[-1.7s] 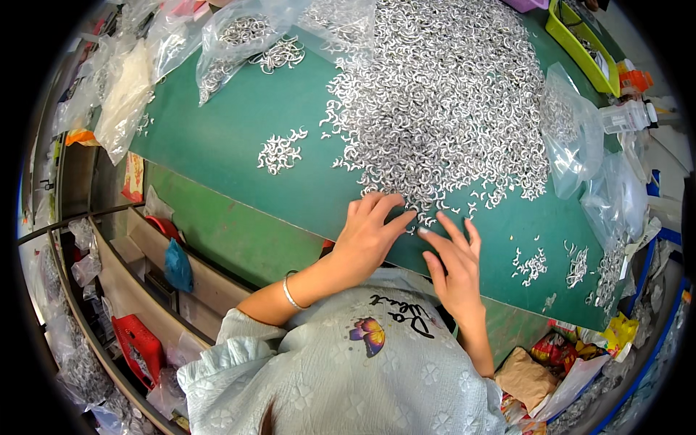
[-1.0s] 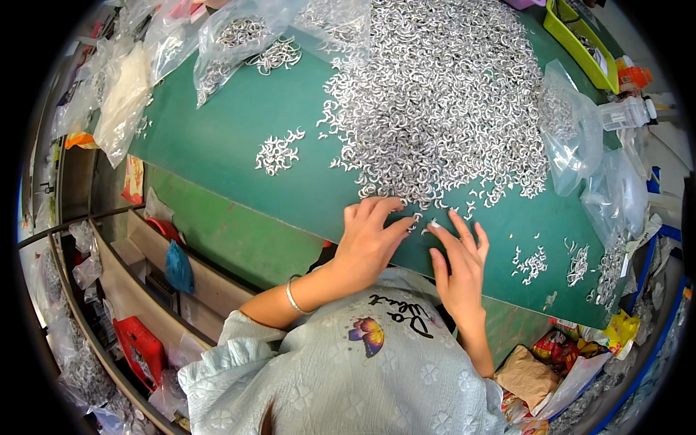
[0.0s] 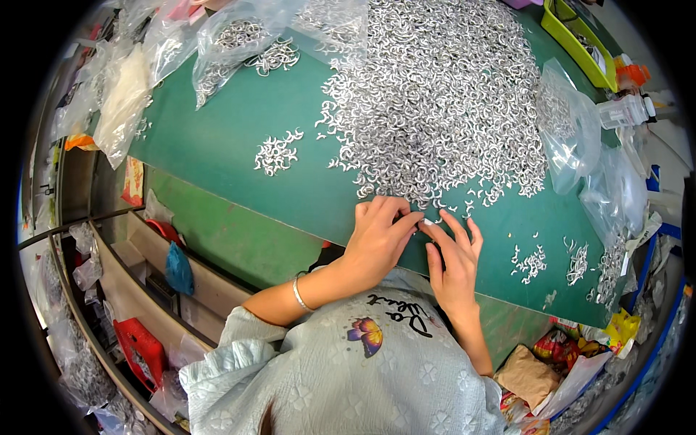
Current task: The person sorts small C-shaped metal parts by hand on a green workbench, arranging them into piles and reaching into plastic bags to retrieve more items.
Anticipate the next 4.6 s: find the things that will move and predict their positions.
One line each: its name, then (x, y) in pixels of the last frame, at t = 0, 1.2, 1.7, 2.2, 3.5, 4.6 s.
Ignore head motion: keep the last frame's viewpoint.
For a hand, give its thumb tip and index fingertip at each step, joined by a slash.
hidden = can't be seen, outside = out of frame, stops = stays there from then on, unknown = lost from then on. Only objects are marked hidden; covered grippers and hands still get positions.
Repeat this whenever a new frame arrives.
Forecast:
left hand: (410, 232)/(419, 217) (423, 234)/(427, 228) (402, 226)/(409, 212) (429, 245)/(441, 233) (426, 240)/(441, 220) (426, 259)/(443, 246)
right hand: (432, 242)/(430, 227) (454, 243)/(453, 230) (447, 245)/(448, 231) (457, 255)/(460, 242) (450, 255)/(471, 228) (453, 245)/(468, 218)

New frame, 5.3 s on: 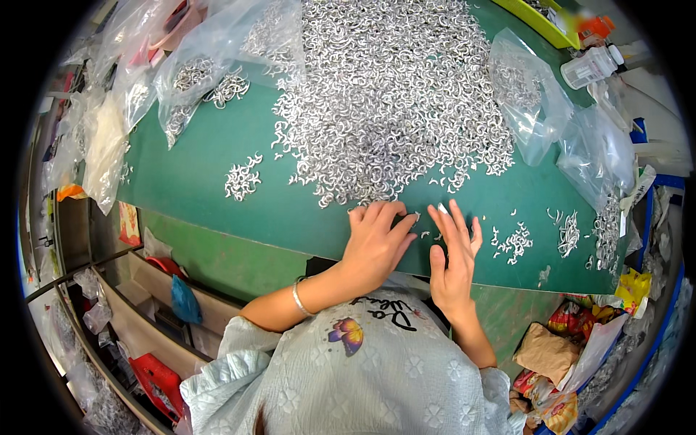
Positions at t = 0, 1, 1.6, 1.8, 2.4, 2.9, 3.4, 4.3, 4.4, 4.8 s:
left hand: (406, 236)/(415, 219) (364, 242)/(371, 232) (354, 235)/(361, 226) (356, 234)/(362, 225) (394, 254)/(404, 244) (401, 247)/(410, 229) (414, 186)/(419, 150) (410, 243)/(423, 223) (409, 249)/(422, 228) (414, 257)/(429, 235)
right hand: (431, 243)/(439, 211) (417, 269)/(440, 234) (429, 268)/(456, 233) (420, 266)/(448, 228) (412, 283)/(439, 242) (445, 244)/(480, 210) (446, 177)/(472, 141) (444, 243)/(464, 208) (448, 243)/(471, 208) (449, 242)/(462, 214)

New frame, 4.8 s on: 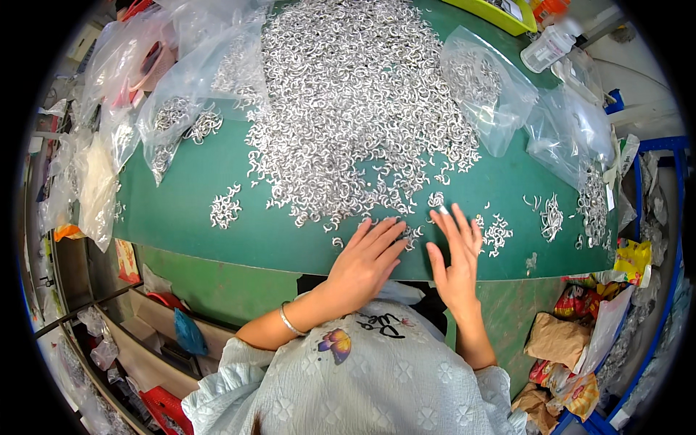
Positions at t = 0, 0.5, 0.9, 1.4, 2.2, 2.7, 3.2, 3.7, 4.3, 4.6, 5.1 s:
small silver C-shaped metal part: (337, 241) (337, 241) (337, 241) (337, 241) (337, 241) (337, 241) (339, 241) (343, 245) (347, 253) (348, 255) hidden
small silver C-shaped metal part: hidden (412, 246) (412, 246) (412, 246) (389, 253) (373, 259) (365, 257) (365, 257) (365, 257) (365, 257) hidden
small silver C-shaped metal part: hidden hidden (430, 247) (430, 247) (403, 248) (390, 254) (393, 253) (394, 253) (380, 254) (372, 255) hidden
left hand: (394, 264)/(406, 241) (382, 258)/(392, 235) (383, 261)/(391, 238) (399, 263)/(406, 244) (383, 262)/(385, 251) (370, 268)/(369, 261) (341, 254)/(338, 236) (347, 257)/(337, 243) (352, 268)/(345, 259) (363, 274)/(352, 247) (350, 263)/(349, 248)
right hand: (427, 244)/(435, 216) (420, 251)/(431, 221) (437, 249)/(446, 228) (437, 256)/(445, 236) (402, 266)/(404, 242) (392, 262)/(390, 243) (407, 260)/(410, 238) (390, 261)/(389, 240) (379, 264)/(377, 242) (385, 261)/(383, 238) (395, 254)/(394, 236)

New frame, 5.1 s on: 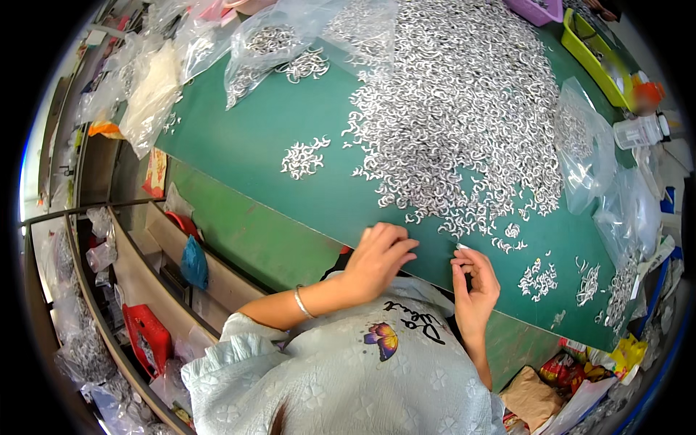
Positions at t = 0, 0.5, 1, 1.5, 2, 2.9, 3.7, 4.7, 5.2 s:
left hand: (409, 259)/(416, 244) (327, 167)/(323, 152) (327, 151)/(325, 140) (418, 250)/(441, 230) (416, 267)/(439, 256) (422, 256)/(442, 243) (413, 251)/(429, 241) (432, 253)/(449, 242) (428, 245)/(445, 235)
right hand: (455, 266)/(462, 249) (463, 265)/(472, 245) (438, 258)/(449, 232) (456, 257)/(464, 235) (463, 258)/(475, 236) (468, 252)/(474, 235) (483, 259)/(495, 242) (480, 249)/(502, 224) (469, 261)/(481, 237)

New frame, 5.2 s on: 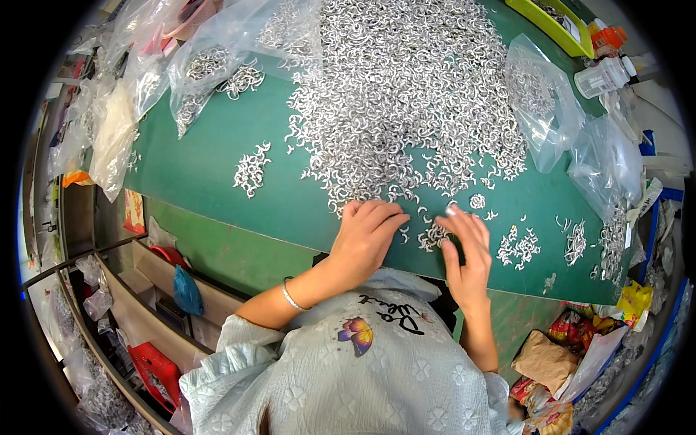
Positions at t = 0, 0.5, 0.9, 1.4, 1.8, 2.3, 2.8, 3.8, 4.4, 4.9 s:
left hand: (393, 232)/(407, 220) (392, 240)/(407, 226) (404, 248)/(420, 232) (413, 261)/(430, 245) (416, 263)/(431, 247) (422, 268)/(439, 253) (417, 271)/(432, 259) (426, 268)/(448, 254) (420, 251)/(437, 241) (422, 247)/(438, 241)
right hand: (438, 241)/(445, 214) (440, 250)/(444, 230) (461, 250)/(472, 227) (453, 246)/(465, 219) (452, 253)/(463, 227) (458, 247)/(464, 228) (477, 253)/(483, 236) (482, 247)/(491, 232) (462, 257)/(484, 232) (463, 245)/(483, 218)

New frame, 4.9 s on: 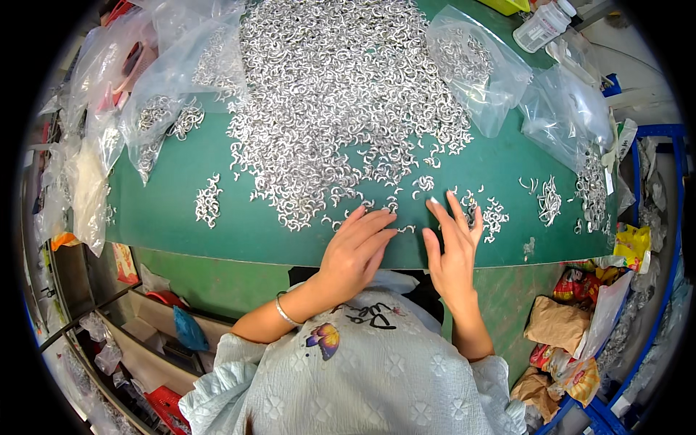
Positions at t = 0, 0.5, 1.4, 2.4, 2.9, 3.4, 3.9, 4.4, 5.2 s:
small silver C-shaped metal part: hidden hidden hidden hidden hidden hidden (355, 260) (280, 229) (378, 259)
left hand: (381, 241)/(394, 232) (384, 241)/(396, 230) (395, 264)/(408, 248) (383, 257)/(396, 242) (381, 257)/(394, 243) (390, 268)/(396, 253) (346, 262)/(349, 254) (278, 234)/(276, 227) (371, 260)/(376, 254)
right hand: (424, 230)/(437, 199) (428, 227)/(446, 192) (427, 232)/(432, 203) (416, 262)/(423, 235) (412, 272)/(416, 245) (417, 258)/(419, 228) (408, 261)/(413, 232) (443, 246)/(449, 222) (387, 281)/(406, 249)

